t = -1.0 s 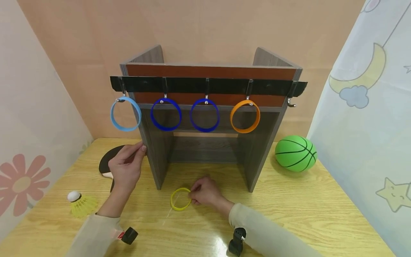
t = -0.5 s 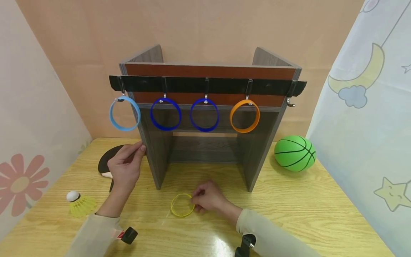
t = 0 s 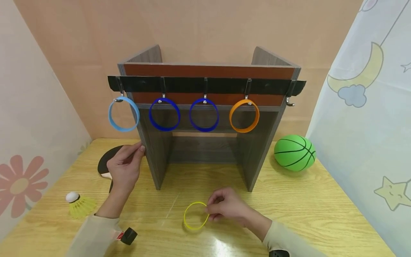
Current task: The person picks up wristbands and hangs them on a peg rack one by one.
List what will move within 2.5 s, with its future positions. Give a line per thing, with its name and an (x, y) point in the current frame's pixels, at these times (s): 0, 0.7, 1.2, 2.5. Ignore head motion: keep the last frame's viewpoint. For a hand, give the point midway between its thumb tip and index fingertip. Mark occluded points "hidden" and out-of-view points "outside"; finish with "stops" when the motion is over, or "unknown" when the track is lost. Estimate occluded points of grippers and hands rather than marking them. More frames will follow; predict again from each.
yellow wristband: (196, 216) (212, 191) (242, 157) (288, 114)
right hand: (208, 213) (231, 192) (264, 167) (303, 131)

